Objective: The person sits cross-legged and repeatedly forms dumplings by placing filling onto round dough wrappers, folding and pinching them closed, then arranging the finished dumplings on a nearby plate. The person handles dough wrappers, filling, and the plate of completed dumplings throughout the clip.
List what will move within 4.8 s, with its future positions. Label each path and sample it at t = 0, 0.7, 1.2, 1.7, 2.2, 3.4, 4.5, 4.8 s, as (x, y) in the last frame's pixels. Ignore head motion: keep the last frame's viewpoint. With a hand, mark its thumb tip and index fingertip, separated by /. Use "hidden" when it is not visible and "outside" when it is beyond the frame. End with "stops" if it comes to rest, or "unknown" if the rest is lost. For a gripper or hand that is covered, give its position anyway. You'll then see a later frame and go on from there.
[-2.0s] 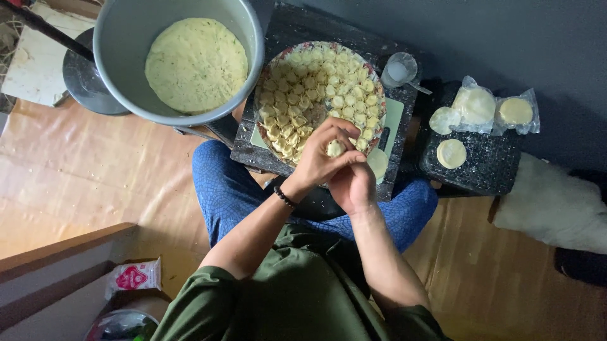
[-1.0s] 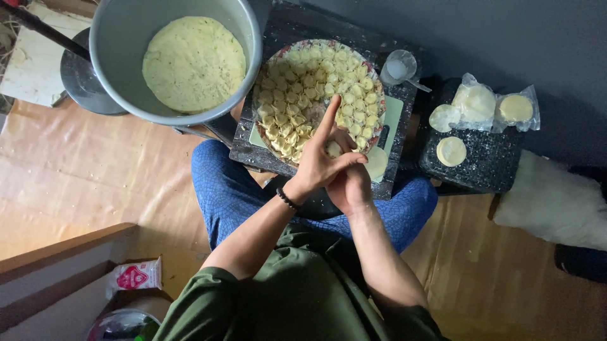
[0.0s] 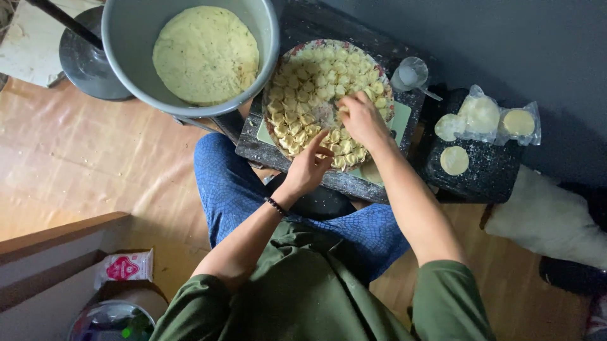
round dough wrapper: (371, 171) (371, 171) (371, 171) (371, 171) (371, 171) (371, 171) (390, 161) (411, 161)
left hand: (331, 160)/(327, 131) (329, 149)/(330, 140) (334, 120)/(328, 110) (340, 119)/(342, 120) (346, 121)/(344, 114) (358, 152)/(360, 149) (369, 195)/(388, 169) (378, 188)/(381, 175)
right hand: (340, 116)/(338, 108) (329, 108)/(333, 96) (361, 106)/(359, 99) (343, 120)/(348, 108) (344, 110)/(350, 104) (371, 172)/(377, 169) (380, 164)/(382, 164) (411, 161)/(409, 165)

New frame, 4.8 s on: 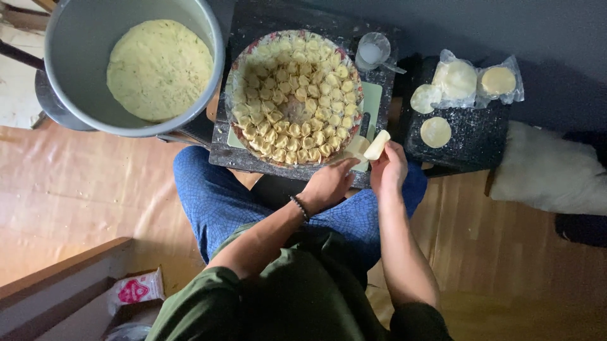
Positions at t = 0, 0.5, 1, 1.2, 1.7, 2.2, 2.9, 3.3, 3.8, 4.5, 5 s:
round dough wrapper: (377, 145) (349, 136) (359, 151) (355, 148) (343, 144) (349, 146) (247, 120) (92, 66) (63, 65) (55, 63) (58, 62)
left hand: (356, 177)/(358, 162) (355, 146)/(353, 145) (349, 145)/(349, 145) (336, 138)/(341, 139) (340, 136)/(340, 131) (336, 161)/(336, 154) (255, 111)/(264, 116) (87, 66)/(90, 50) (48, 65)/(59, 44) (43, 62)/(58, 41) (44, 61)/(60, 40)
right hand: (386, 143)/(385, 147) (361, 139)/(356, 147) (371, 148)/(367, 146) (375, 145)/(374, 148) (361, 145)/(359, 137) (365, 131)/(366, 127) (256, 124)/(250, 102) (186, 87)/(171, 63) (186, 76)/(183, 71) (144, 43)/(145, 45) (142, 42)/(144, 42)

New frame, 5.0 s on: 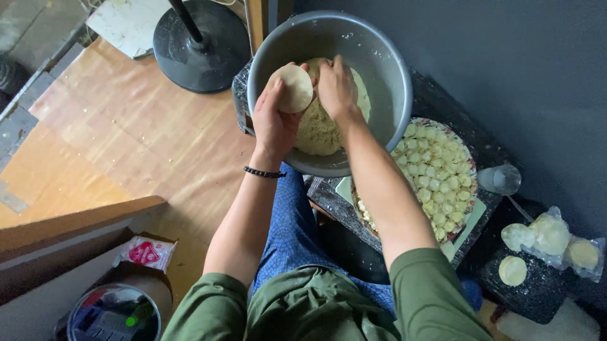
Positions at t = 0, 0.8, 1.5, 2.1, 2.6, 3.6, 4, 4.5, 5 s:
round dough wrapper: (291, 89) (294, 89) (297, 91) (302, 94) (303, 95) (304, 94) (306, 93) (349, 138) (392, 221)
lump of pale yellow filling: hidden (348, 91) (358, 98) (349, 106) (354, 104) hidden hidden (478, 228) hidden
left hand: (280, 82)/(294, 64) (283, 82)/(296, 64) (287, 82)/(298, 67) (295, 86)/(307, 70) (296, 86)/(308, 71) (298, 87)/(311, 71) (302, 83)/(305, 70) (348, 129)/(356, 116) (395, 209)/(402, 205)
right hand: (324, 75)/(323, 75) (348, 87)/(350, 83) (358, 90)/(356, 81) (345, 113)/(337, 89) (346, 103)/(344, 96) (355, 82)/(349, 110) (448, 130)/(417, 155) (496, 210)/(476, 221) (545, 248)/(515, 271)

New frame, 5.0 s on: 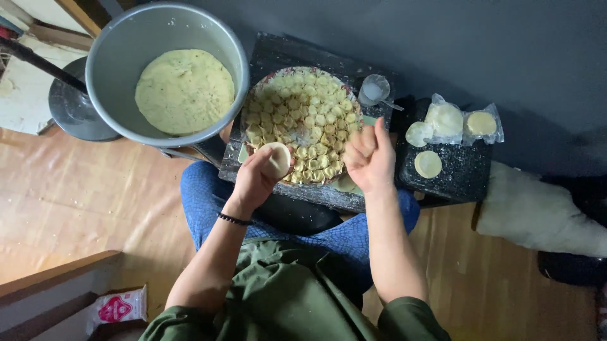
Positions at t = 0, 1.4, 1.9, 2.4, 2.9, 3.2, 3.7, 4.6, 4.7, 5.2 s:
round dough wrapper: (275, 160) (271, 159) (273, 161) (274, 154) (271, 157) (253, 160) (225, 170) (232, 168) (234, 167) (270, 161)
lump of pale yellow filling: hidden (346, 151) (349, 147) (341, 141) (334, 153) (301, 132) (245, 96) (271, 137) (287, 146) (346, 140)
left hand: (269, 148)/(279, 144) (266, 146)/(276, 142) (268, 144)/(275, 143) (263, 137)/(278, 136) (258, 143)/(274, 140) (242, 146)/(258, 143) (207, 140)/(232, 157) (220, 152)/(238, 151) (222, 150)/(240, 150) (260, 147)/(272, 148)
right hand: (383, 119)/(371, 149) (336, 138)/(341, 110) (345, 139)/(349, 110) (335, 142)/(336, 129) (326, 143)/(327, 116) (286, 133)/(279, 140) (237, 98)/(240, 88) (269, 144)/(252, 132) (274, 153)/(273, 153) (344, 116)/(336, 126)

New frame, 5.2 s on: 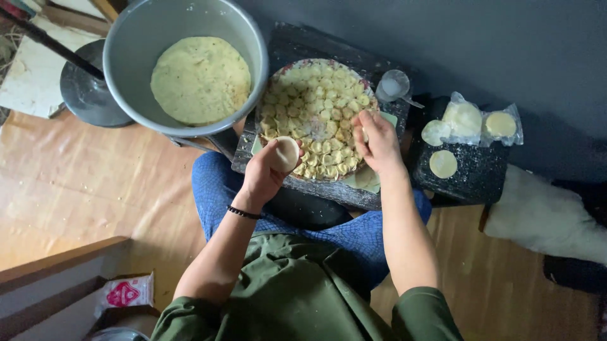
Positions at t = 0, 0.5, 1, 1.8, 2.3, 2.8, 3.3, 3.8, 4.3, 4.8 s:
round dough wrapper: (285, 154) (297, 152) (294, 154) (293, 155) (308, 149) (329, 140) (338, 148) stops
lump of pale yellow filling: (364, 135) (364, 146) (357, 150) (356, 146) (360, 145) (364, 145) (343, 139) (343, 143) (346, 151) (342, 148)
left hand: (276, 140)/(287, 141) (290, 136)/(301, 136) (285, 136)/(293, 138) (286, 138)/(295, 139) (296, 131)/(314, 129) (309, 119)/(338, 115) (334, 137)/(345, 126) (336, 143)/(347, 123) (338, 148)/(348, 132) (337, 145)/(349, 126)
right hand: (364, 111)/(354, 121) (367, 129)/(355, 132) (354, 144)/(346, 137) (357, 133)/(351, 138) (368, 134)/(362, 144) (356, 151)/(360, 137) (342, 153)/(348, 133) (345, 151)/(350, 139) (346, 159)/(343, 140) (353, 147)/(353, 143)

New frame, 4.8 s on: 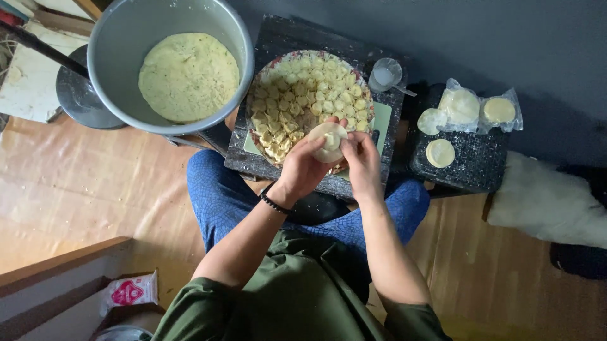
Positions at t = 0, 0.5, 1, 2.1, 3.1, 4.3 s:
round dough wrapper: (328, 142) (325, 144) (324, 140) (190, 81) (194, 82) (303, 128)
lump of pale yellow filling: (330, 141) (327, 142) hidden (245, 83) (263, 87) (345, 147)
left hand: (324, 138)/(336, 118) (324, 136)/(327, 130) (318, 134)/(326, 129) (171, 76)/(183, 66) (175, 75)/(190, 68) (283, 113)/(296, 116)
right hand: (341, 140)/(341, 135) (344, 137)/(344, 132) (318, 150)/(331, 132) (237, 86)/(239, 80) (253, 90)/(257, 87) (334, 151)/(332, 145)

